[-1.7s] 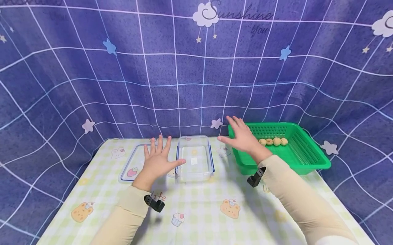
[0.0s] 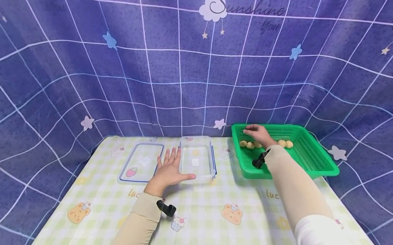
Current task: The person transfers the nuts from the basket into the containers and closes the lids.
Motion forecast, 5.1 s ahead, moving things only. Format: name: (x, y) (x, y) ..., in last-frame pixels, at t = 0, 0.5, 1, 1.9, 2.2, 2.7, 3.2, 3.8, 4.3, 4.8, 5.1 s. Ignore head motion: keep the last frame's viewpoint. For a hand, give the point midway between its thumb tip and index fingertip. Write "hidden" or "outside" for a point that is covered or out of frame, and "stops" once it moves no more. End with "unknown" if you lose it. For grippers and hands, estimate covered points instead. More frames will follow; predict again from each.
tan walnut: (243, 144) (243, 144) (243, 144) (242, 144) (242, 144) (242, 142) (243, 137) (244, 129) (236, 126) (218, 129) (208, 131)
right hand: (240, 129) (240, 134) (240, 138) (238, 143) (238, 145) (238, 144) (240, 138) (239, 130) (231, 127) (213, 130) (204, 132)

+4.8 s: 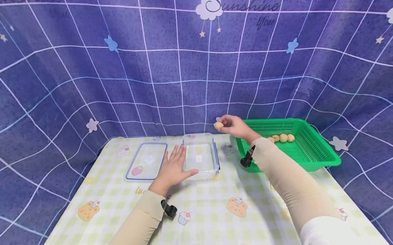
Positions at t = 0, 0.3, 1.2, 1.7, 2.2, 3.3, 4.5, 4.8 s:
tan walnut: (219, 125) (209, 128) (196, 135) (194, 139) (194, 141) (197, 147) stops
right hand: (214, 126) (205, 129) (192, 137) (190, 140) (190, 142) (196, 125) (244, 115) (251, 116)

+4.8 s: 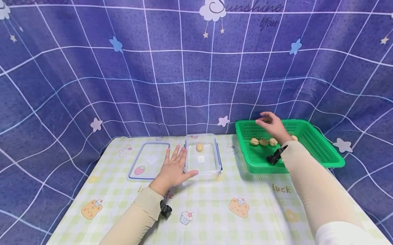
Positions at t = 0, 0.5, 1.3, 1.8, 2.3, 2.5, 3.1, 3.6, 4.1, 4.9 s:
tan walnut: (254, 142) (254, 142) (254, 142) (254, 142) (254, 142) (254, 141) (254, 140) (253, 133) (251, 126) (243, 120)
right hand: (254, 117) (256, 120) (252, 132) (251, 137) (249, 140) (250, 141) (250, 142) (249, 132) (247, 125) (238, 120)

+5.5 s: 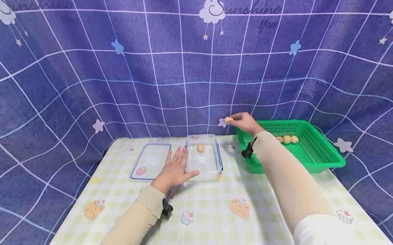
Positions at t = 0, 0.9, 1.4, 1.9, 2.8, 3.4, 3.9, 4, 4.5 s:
tan walnut: (229, 120) (205, 127) (196, 131) (194, 133) (197, 159) stops
right hand: (223, 120) (200, 129) (192, 131) (189, 134) (212, 119) (238, 113) (255, 117) (258, 118) (262, 121)

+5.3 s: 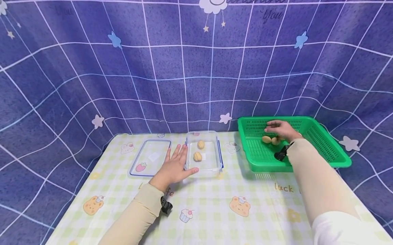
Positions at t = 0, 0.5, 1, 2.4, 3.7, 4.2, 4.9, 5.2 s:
tan walnut: (266, 140) (266, 140) (267, 139) (265, 132) (249, 122) (239, 120) (226, 123) (220, 125)
right hand: (262, 127) (262, 132) (262, 135) (258, 130) (243, 120) (233, 119) (220, 123) (215, 125)

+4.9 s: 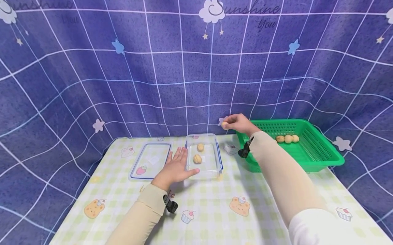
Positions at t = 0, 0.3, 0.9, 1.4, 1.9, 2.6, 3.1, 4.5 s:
tan walnut: (225, 125) (219, 127) (212, 129) (206, 130) (200, 132) (196, 144) (196, 154) (196, 154)
right hand: (219, 125) (214, 127) (207, 129) (200, 130) (194, 132) (191, 131) (199, 124) (249, 114)

